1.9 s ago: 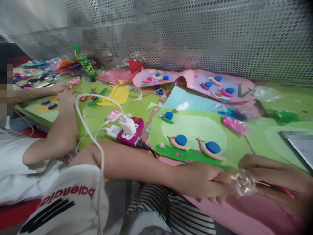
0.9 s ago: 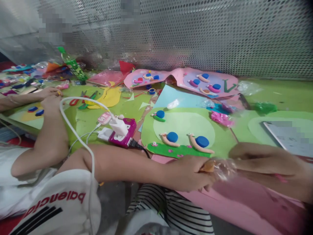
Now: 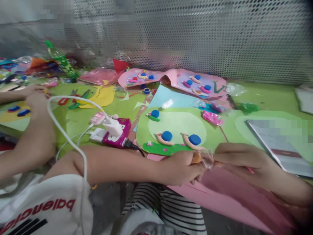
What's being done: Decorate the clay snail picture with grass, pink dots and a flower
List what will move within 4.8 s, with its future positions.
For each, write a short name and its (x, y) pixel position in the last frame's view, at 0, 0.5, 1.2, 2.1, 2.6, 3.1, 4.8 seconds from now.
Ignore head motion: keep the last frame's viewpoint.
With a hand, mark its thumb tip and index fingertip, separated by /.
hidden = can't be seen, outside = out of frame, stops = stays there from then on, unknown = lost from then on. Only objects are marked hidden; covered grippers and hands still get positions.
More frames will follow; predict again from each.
orange-brown clay in clear wrapper: (202, 159) (208, 162) (204, 160) (203, 161) (207, 168) (205, 154) hidden
left hand: (202, 172)/(198, 178) (212, 174)/(198, 180) (210, 171)/(199, 180) (212, 171)/(209, 167) (222, 186)/(213, 174) (212, 163)/(207, 163) (203, 164)/(204, 158)
right hand: (218, 164)/(204, 162) (224, 159)/(212, 160) (222, 158)/(207, 158) (214, 160)/(208, 171) unknown

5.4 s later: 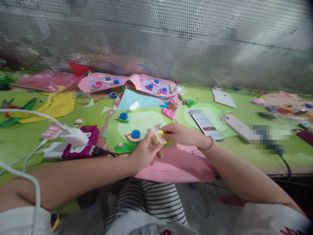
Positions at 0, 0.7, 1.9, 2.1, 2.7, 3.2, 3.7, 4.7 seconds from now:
yellow clay in clear wrapper: (159, 133) (159, 151) (159, 155) (161, 156) (162, 157) (164, 157) (170, 157) (173, 158)
left hand: (165, 141)/(160, 129) (170, 151)/(169, 148) (155, 138)/(163, 157) (157, 138)/(168, 155) (161, 144)/(161, 157) (164, 144)/(158, 159) (163, 146)/(163, 151) (161, 152)/(157, 158)
right hand: (162, 137)/(170, 141) (170, 141)/(167, 145) (162, 144)/(163, 147) (166, 142)/(168, 148) (168, 143)/(179, 147) (174, 145)/(185, 147) (169, 143)/(166, 146) (175, 141)/(186, 145)

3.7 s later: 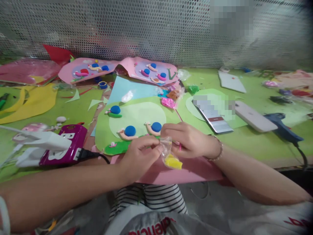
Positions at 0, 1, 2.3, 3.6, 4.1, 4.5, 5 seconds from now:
yellow clay in clear wrapper: (171, 159) (175, 163) (163, 173) (162, 161) (168, 150) (166, 154) (165, 156)
left hand: (162, 146)/(162, 151) (159, 153)/(154, 161) (162, 158)/(165, 162) (174, 163)/(164, 155) (175, 159)/(170, 159) (171, 159)/(158, 180) (175, 157)/(164, 176)
right hand: (169, 141)/(166, 145) (177, 142)/(192, 146) (174, 165)/(171, 166) (166, 155)/(177, 158) (183, 145)/(191, 151) (172, 152)/(178, 158) (169, 155)/(170, 160)

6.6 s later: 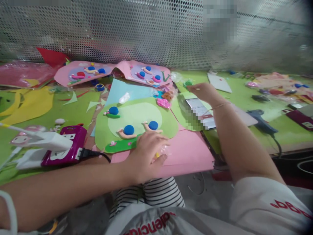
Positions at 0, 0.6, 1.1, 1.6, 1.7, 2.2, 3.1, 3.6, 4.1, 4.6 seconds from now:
green clay in clear wrapper: (188, 84) (152, 130) (155, 136) (158, 141) (157, 140) (155, 147) (153, 131) (153, 130) (155, 135) (167, 116)
left hand: (165, 155)/(171, 146) (159, 137)/(158, 128) (163, 141)/(161, 135) (163, 145)/(156, 153) (160, 145)/(155, 152) (160, 150)/(162, 147) (157, 134)/(156, 134) (157, 134)/(156, 136) (162, 139)/(160, 132) (160, 142)/(161, 134)
right hand: (189, 88)/(190, 91) (159, 135)/(163, 133) (174, 127)/(163, 134) (166, 140)/(157, 137) (165, 140)/(156, 137) (167, 144)/(169, 148) (164, 113)/(161, 114) (165, 114)/(163, 118) (161, 129)/(175, 135) (177, 105)/(175, 109)

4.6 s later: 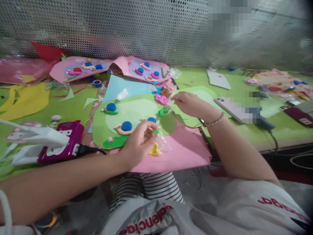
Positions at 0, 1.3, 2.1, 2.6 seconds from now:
right hand: (175, 100)/(173, 105) (131, 118)/(111, 106) (126, 144)/(113, 114) (124, 139)/(115, 106)

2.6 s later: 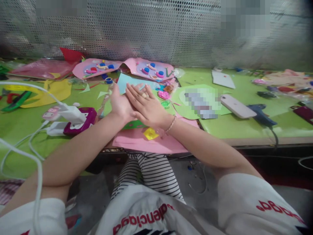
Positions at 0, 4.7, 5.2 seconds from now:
right hand: (129, 117)/(123, 94) (133, 117)/(123, 96) (135, 109)/(127, 91)

